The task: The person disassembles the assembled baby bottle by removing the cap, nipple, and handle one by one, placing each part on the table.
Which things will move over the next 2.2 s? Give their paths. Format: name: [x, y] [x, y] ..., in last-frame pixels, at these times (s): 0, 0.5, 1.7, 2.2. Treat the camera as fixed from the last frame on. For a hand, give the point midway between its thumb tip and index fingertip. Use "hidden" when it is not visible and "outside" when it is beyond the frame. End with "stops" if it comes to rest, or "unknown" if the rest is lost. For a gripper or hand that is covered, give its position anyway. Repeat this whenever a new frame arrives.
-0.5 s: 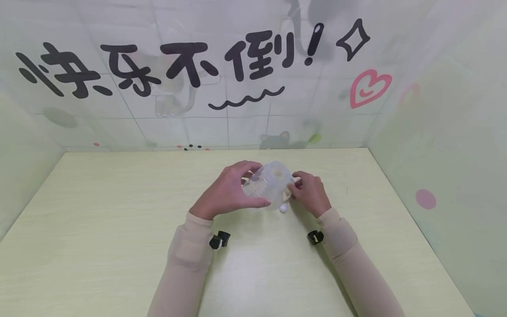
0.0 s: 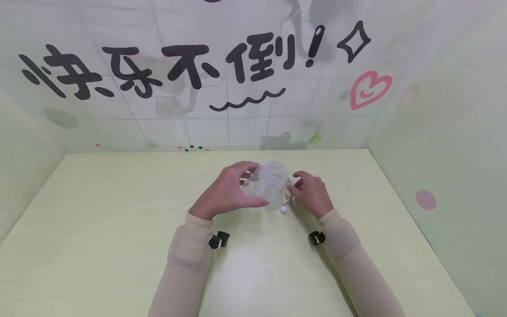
clear plastic baby bottle body: [267, 185] [260, 176] [249, 194] [247, 199]
left hand: [258, 186] [253, 177] [241, 196] [240, 200]
right hand: [283, 181] [270, 171] [250, 193] [250, 197]

